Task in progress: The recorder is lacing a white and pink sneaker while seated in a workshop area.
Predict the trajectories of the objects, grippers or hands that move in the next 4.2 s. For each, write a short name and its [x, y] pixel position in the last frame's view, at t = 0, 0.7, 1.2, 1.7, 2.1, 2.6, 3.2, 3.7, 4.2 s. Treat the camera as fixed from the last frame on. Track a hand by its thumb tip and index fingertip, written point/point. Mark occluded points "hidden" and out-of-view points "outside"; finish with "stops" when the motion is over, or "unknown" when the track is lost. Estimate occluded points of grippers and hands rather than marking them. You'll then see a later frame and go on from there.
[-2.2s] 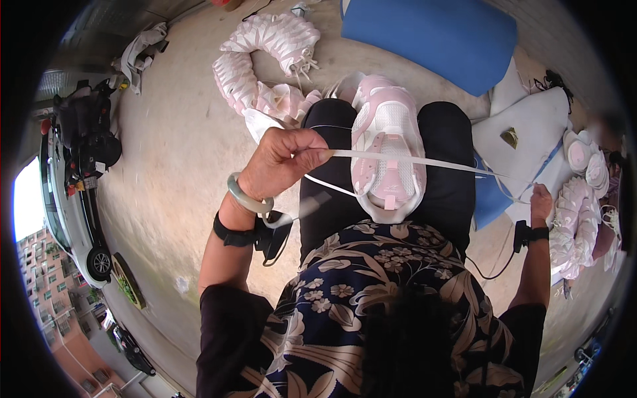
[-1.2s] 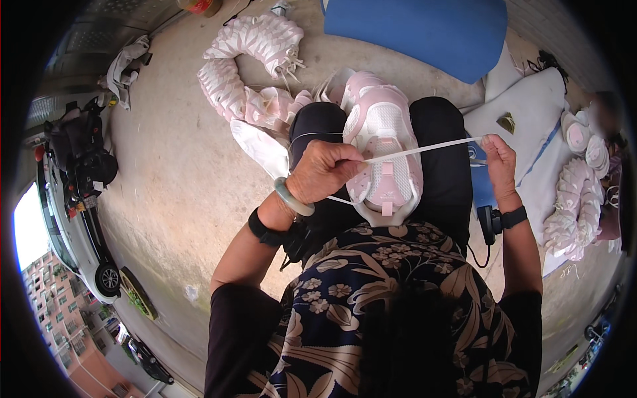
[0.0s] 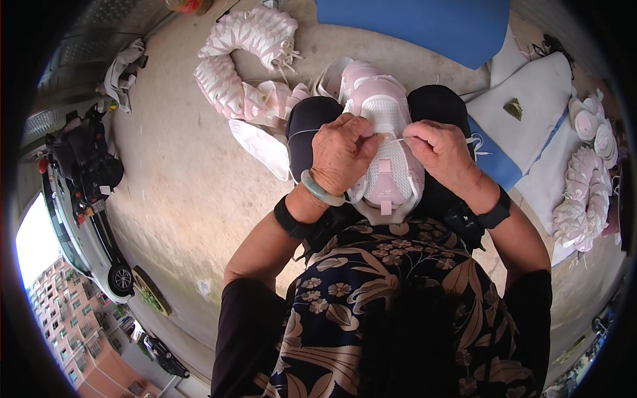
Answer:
white flat shoelace: [398, 139] [397, 133] [395, 134] [389, 133] [388, 133] [386, 135] [389, 134] [391, 134] [365, 137]
left hand: [377, 139]/[365, 135] [382, 138]/[368, 134] [379, 140]/[369, 134] [372, 143]/[367, 134] [369, 145]/[369, 136] [376, 144]/[377, 134] [375, 144]/[380, 136] [380, 137]/[376, 133] [226, 165]/[225, 172]
right hand: [412, 140]/[411, 138] [412, 134]/[411, 133] [408, 134]/[410, 134] [403, 135]/[408, 133] [398, 133]/[400, 129] [398, 132]/[395, 129] [397, 137]/[394, 128] [403, 131]/[403, 128] [432, 141]/[426, 126]

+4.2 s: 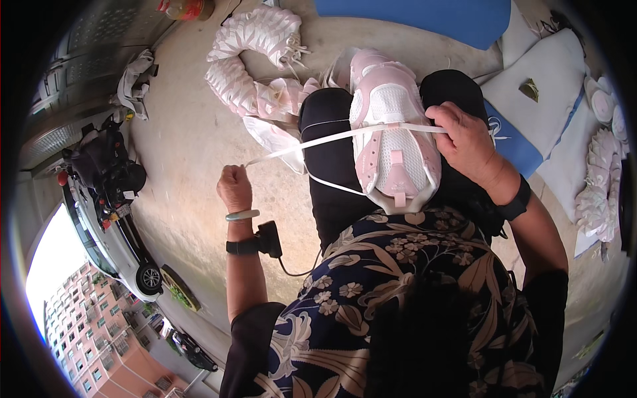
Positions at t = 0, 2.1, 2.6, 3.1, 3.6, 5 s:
white flat shoelace: [373, 128] [392, 125] stops
left hand: [241, 165]/[240, 172] [133, 120]/[138, 126] [363, 134]/[369, 149] [350, 127]/[359, 138] [349, 140]/[355, 138] [356, 142]/[358, 143]

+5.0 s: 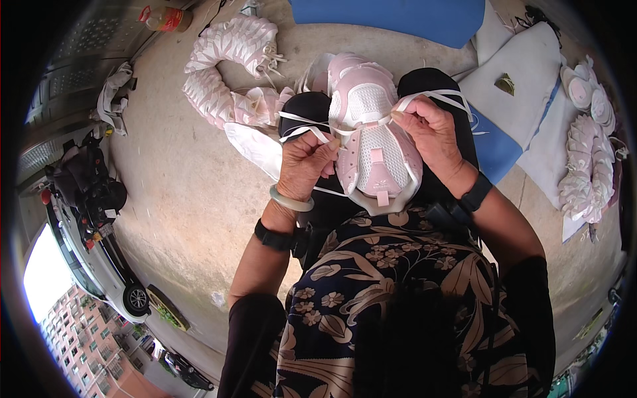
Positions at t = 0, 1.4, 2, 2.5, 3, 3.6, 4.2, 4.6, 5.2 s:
white and pink sneaker: [374, 135] [374, 134] [375, 134] [371, 134] [373, 134] [374, 135] [373, 136] [370, 134] [385, 126]
white flat shoelace: [371, 124] [372, 125] [370, 124] [358, 127] [355, 116] [349, 108] [354, 115] [357, 115] [366, 98]
left hand: [336, 143]/[337, 145] [335, 143]/[336, 145] [346, 134]/[345, 141] [346, 132]/[343, 141] [347, 122]/[346, 129] [359, 129]/[354, 127] [354, 151]/[345, 128] [346, 144]/[342, 136] [367, 122]/[359, 117]
right hand: [393, 117]/[402, 116] [396, 121]/[399, 117] [391, 124]/[402, 124] [378, 161]/[373, 143] [379, 155]/[371, 127] [378, 153]/[372, 127] [382, 142]/[370, 124] [369, 140]/[367, 132] [379, 117]/[384, 111]

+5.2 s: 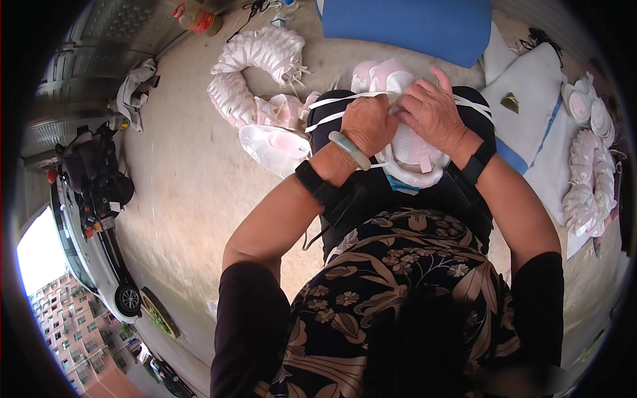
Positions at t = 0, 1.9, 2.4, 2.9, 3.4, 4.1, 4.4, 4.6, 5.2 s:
white and pink sneaker: [404, 127] [399, 130] [394, 128] [392, 129] [392, 130] [391, 133] stops
white flat shoelace: [390, 97] [412, 116] [401, 111] [396, 112] [395, 118] [396, 116] [402, 107] [400, 108] [409, 120]
left hand: [390, 118]/[383, 114] [381, 127]/[378, 116] [352, 87]/[341, 68] [355, 96]/[361, 92] [360, 81]/[367, 88] [369, 101]/[372, 105] [384, 116]/[375, 104] [387, 117]/[370, 85] [396, 124]/[374, 71]
right hand: [401, 114]/[406, 107] [515, 199]/[520, 200] [443, 142]/[441, 127] [433, 140]/[433, 130] [463, 154]/[466, 155] [488, 179]/[493, 175] [415, 139]/[414, 98] [409, 140]/[406, 99] [422, 128]/[420, 116]

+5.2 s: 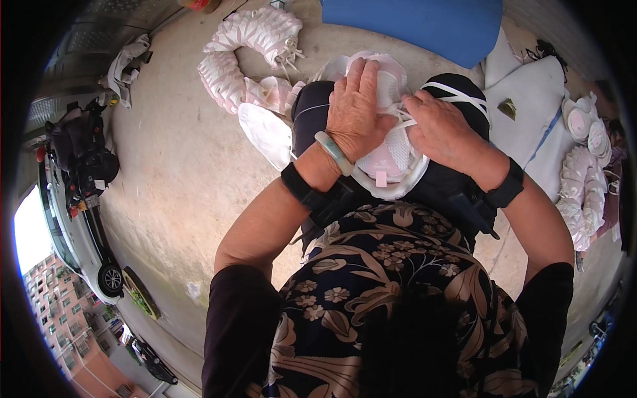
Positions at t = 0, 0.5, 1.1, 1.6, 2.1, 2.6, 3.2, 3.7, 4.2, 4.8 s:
white flat shoelace: [403, 115] [413, 116] [396, 114] [380, 113] [379, 112] [381, 115] [385, 112] stops
left hand: [388, 118]/[371, 61] [392, 115]/[393, 109] [313, 150]/[306, 159] [179, 198]/[184, 204] [107, 183]/[111, 185] [128, 236]/[134, 238] [118, 217]/[120, 209] [118, 209]/[114, 200] [155, 213]/[153, 212] [258, 134]/[259, 127]
right hand: [416, 125]/[415, 113] [415, 117]/[408, 111] [420, 129]/[422, 95] [417, 107]/[418, 93] [420, 89]/[411, 100] [424, 108]/[415, 98] [520, 174]/[520, 176] [572, 183]/[571, 179] [597, 192]/[598, 186] [485, 138]/[481, 130]

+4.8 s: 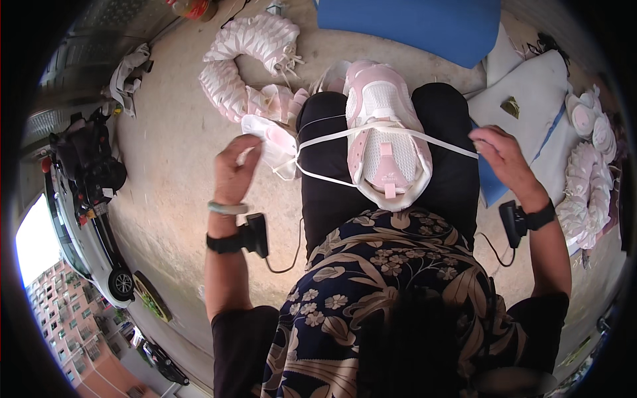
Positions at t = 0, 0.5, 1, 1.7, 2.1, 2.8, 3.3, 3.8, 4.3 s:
left hand: [257, 151]/[258, 144] [368, 129]/[353, 131] [361, 120]/[348, 120] [359, 137]/[367, 128] [315, 167]/[321, 162] [219, 239]/[220, 237] [255, 227]/[257, 234] unknown
right hand: [483, 145]/[479, 137] [411, 121]/[431, 144] [402, 128]/[398, 121] [422, 152]/[409, 135] [464, 158]/[456, 147] [559, 225]/[560, 221] [532, 207]/[531, 215] [485, 195]/[487, 207] [462, 184]/[468, 191]

